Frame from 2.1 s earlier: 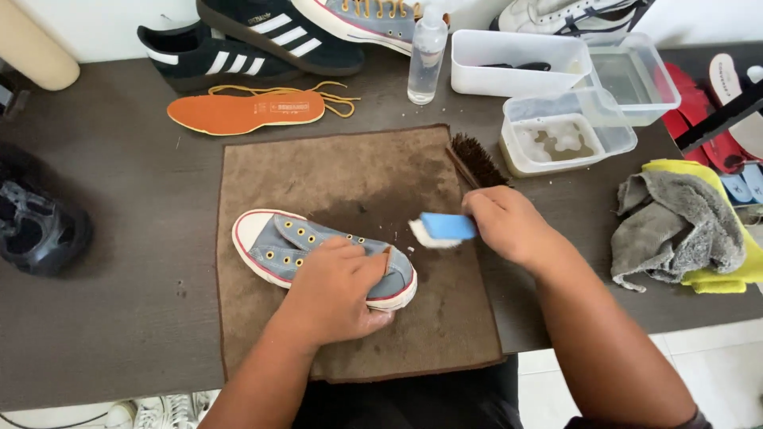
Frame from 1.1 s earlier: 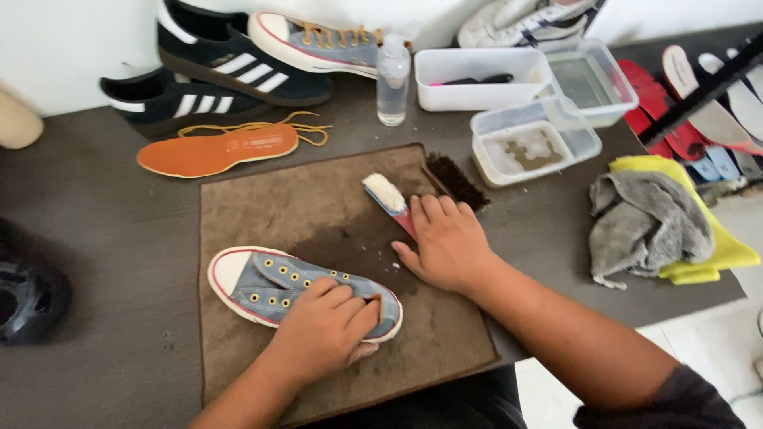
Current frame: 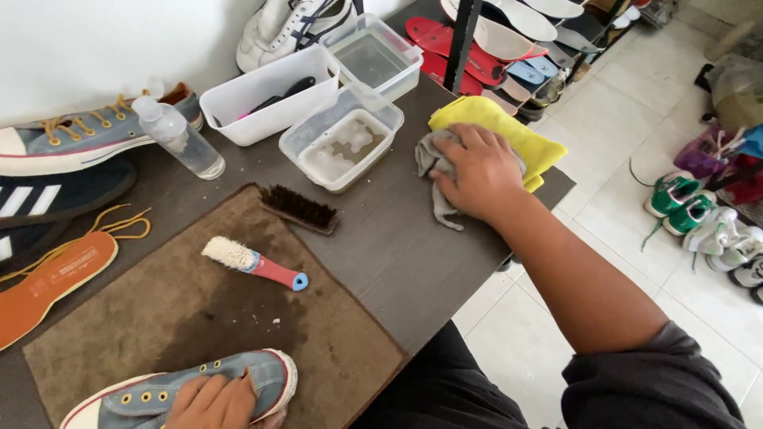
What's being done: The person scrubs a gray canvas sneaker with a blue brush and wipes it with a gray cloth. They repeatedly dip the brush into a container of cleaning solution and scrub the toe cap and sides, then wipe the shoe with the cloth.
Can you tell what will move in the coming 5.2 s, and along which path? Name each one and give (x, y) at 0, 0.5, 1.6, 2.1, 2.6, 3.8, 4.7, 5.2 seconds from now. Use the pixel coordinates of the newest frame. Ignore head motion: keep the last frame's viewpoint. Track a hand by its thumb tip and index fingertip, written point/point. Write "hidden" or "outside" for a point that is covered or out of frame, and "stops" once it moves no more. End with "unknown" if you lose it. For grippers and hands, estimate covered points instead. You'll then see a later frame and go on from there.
gray canvas sneaker without laces: (179, 391) (162, 394) outside outside outside outside (151, 415) (147, 416)
gray cloth: (459, 169) (474, 150) (181, 366) (244, 259) (199, 368) (209, 364) (448, 188) (437, 199)
left hand: (274, 399)/(250, 401) (263, 382)/(224, 385) (218, 402)/(184, 396) (232, 407)/(192, 405) (236, 409)/(203, 400) (246, 415)/(211, 389) (262, 397)/(215, 415) (270, 400)/(240, 373)
right hand: (436, 176)/(436, 139) (508, 146)/(524, 111) (198, 323)/(214, 343) (276, 195)/(249, 209) (192, 348)/(218, 360) (195, 332)/(222, 352) (426, 204)/(444, 180) (423, 221)/(438, 181)

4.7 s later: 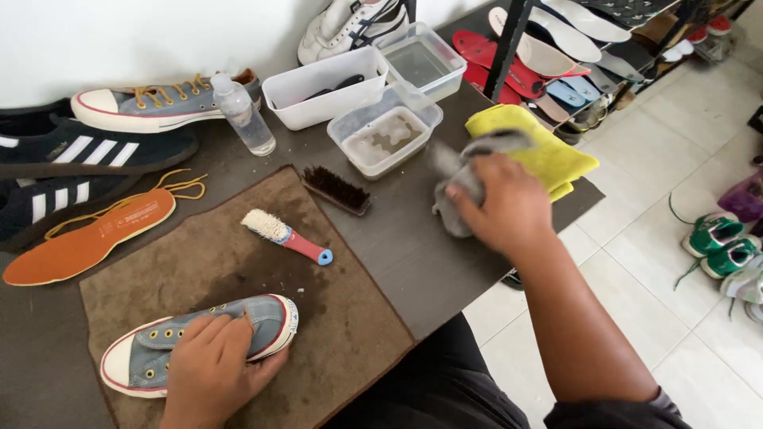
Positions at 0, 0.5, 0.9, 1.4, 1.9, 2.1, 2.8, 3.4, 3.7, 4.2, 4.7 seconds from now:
gray canvas sneaker without laces: (191, 340) (187, 341) (210, 340) (195, 341) (163, 336) (172, 344) (194, 281) (103, 282) (140, 286) (164, 284) (173, 285)
blue and red brush with white bristles: (286, 237) (286, 237) (286, 237) (286, 237) (286, 237) (286, 237) (286, 237) (286, 237) (279, 239) (284, 236) (346, 150)
gray cloth: (475, 179) (464, 189) (450, 203) stops
left hand: (285, 341)/(244, 348) (292, 345)/(269, 316) (172, 353)/(134, 316) (106, 367)/(88, 371) (104, 265)/(103, 227) (160, 274)/(175, 234) (137, 306)/(159, 359) (75, 325)/(140, 252) (107, 319)/(152, 273) (130, 308)/(171, 274) (151, 303)/(179, 274)
right hand: (452, 191)/(472, 173) (447, 208)/(466, 174) (379, 271)/(373, 235) (288, 342)/(267, 302) outside/(223, 402) (255, 360)/(255, 299) (235, 329)/(269, 237) (221, 382)/(234, 299) (298, 254)/(315, 223) (303, 255)/(304, 238) (358, 160)/(355, 189)

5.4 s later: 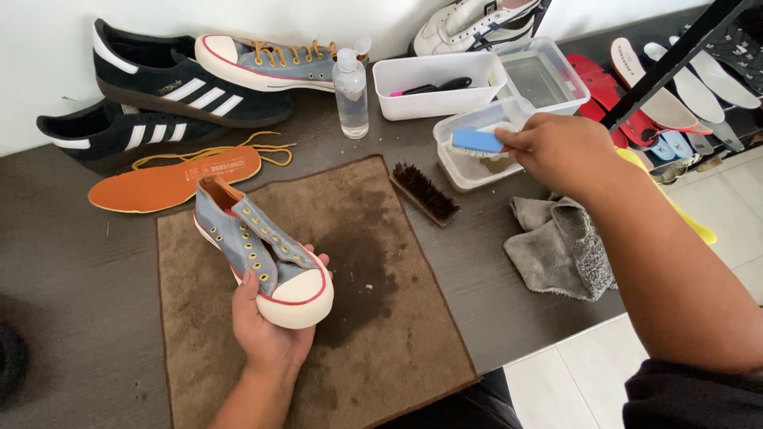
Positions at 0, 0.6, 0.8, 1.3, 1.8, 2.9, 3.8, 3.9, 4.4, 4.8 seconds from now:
blue and red brush with white bristles: (489, 143) (479, 149) (482, 144) (512, 128) (516, 123) (514, 144) (528, 127) (529, 138) (536, 121) (524, 115)
left hand: (250, 276)/(284, 243) (249, 273)/(286, 242) (251, 272)/(287, 241) (247, 275)/(287, 243) (243, 277)/(285, 244) (241, 280)/(281, 245) (240, 281)/(273, 244) (240, 280)/(272, 242) (239, 284)/(254, 243) (244, 276)/(274, 247)
right hand: (507, 150)/(497, 134) (498, 150)/(487, 148) (503, 146)/(493, 137) (535, 143)/(528, 123) (540, 147)/(529, 142) (536, 156)/(528, 145) (550, 151)/(542, 128) (545, 155)/(539, 141) (559, 149)/(552, 125) (524, 158)/(541, 120)

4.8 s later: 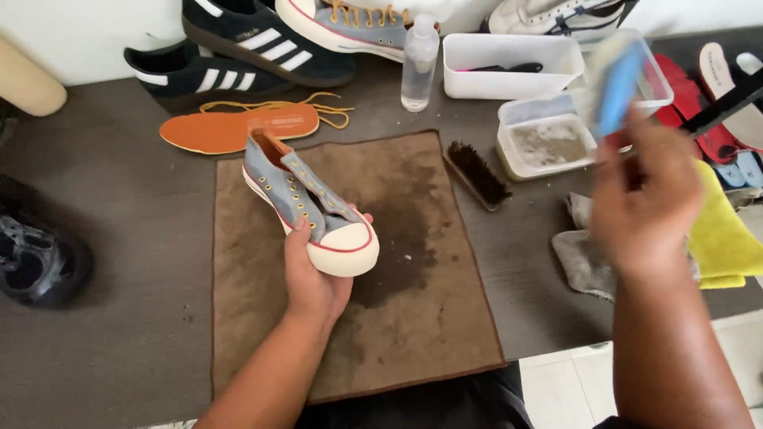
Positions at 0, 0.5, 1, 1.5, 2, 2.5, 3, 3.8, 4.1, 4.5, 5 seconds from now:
gray canvas sneaker without laces: (310, 203) (313, 202) (306, 208) (298, 211) (293, 211) (283, 212) (288, 208) (286, 211) (279, 211) (285, 205) (266, 208)
blue and red brush with white bristles: (615, 101) (598, 111) (384, 257) (383, 281) (379, 303) (400, 262) (378, 303) (377, 308) (394, 274) (374, 318) (391, 281)
left hand: (304, 221)/(332, 200) (307, 220)/(335, 200) (317, 231)/(342, 205) (327, 238)/(323, 210) (325, 245)/(320, 210) (322, 243)/(308, 211) (328, 247)/(317, 213) (318, 247)/(310, 208) (321, 245)/(312, 211) (333, 248)/(314, 213) (319, 243)/(283, 219)
right hand: (603, 147)/(633, 109) (607, 149)/(614, 114) (415, 249)/(397, 229) (404, 230)/(417, 252) (403, 240)/(417, 268) (422, 213)/(432, 229) (396, 246)/(402, 257) (403, 245)/(404, 260) (422, 228)/(428, 249) (399, 263)/(418, 281) (413, 232)/(423, 249)

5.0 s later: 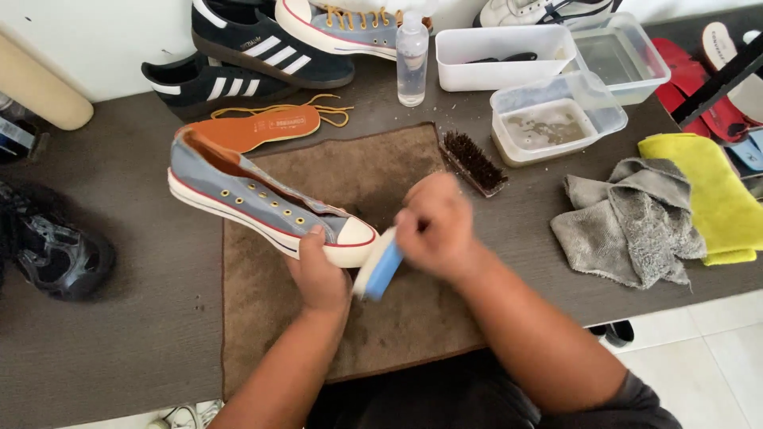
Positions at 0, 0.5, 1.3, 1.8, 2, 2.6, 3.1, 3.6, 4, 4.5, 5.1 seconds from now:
gray canvas sneaker without laces: (269, 200) (268, 202) (295, 200) (316, 202) (323, 204) (325, 203) (327, 200) (330, 201) (355, 202) (358, 209) (367, 216)
blue and red brush with white bristles: (384, 259) (387, 253) (376, 296) (401, 259) (392, 268) (391, 271) (381, 305) (401, 256) (402, 295) (387, 292) (407, 232)
left hand: (320, 231)/(287, 211) (333, 231)/(288, 212) (316, 237)/(325, 200) (314, 245)/(333, 197) (314, 246)/(339, 197) (313, 249)/(348, 202) (311, 250)/(353, 202) (315, 251)/(357, 202) (340, 242)/(370, 209) (349, 225)/(350, 200) (373, 242)/(372, 212)
right hand: (402, 211)/(414, 227) (402, 205)/(414, 220) (386, 239)/(395, 250) (415, 202)/(423, 220) (401, 216)/(408, 229) (401, 215)/(409, 230) (380, 244)/(393, 257) (412, 198)/(424, 220) (401, 241)/(414, 251) (382, 231)/(410, 248) (414, 181)/(430, 198)

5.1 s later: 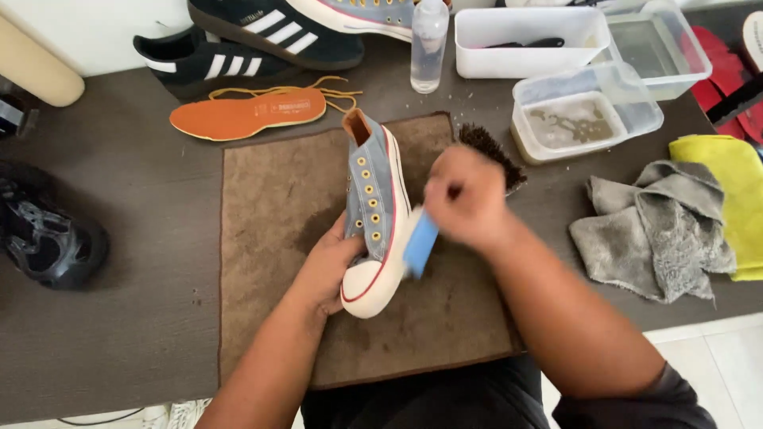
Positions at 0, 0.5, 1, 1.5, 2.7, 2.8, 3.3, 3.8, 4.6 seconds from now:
blue and red brush with white bristles: (420, 236) (399, 301) (425, 252) (409, 294) (399, 308) (416, 268) (399, 301) (416, 271) (398, 309)
right hand: (430, 180)/(445, 199) (389, 236)/(414, 253) (421, 189)/(444, 209) (397, 233)/(415, 248) (386, 248)/(415, 259) (415, 204)/(433, 224) (398, 226)/(415, 244) (425, 203)/(433, 227) (394, 245)/(409, 264)

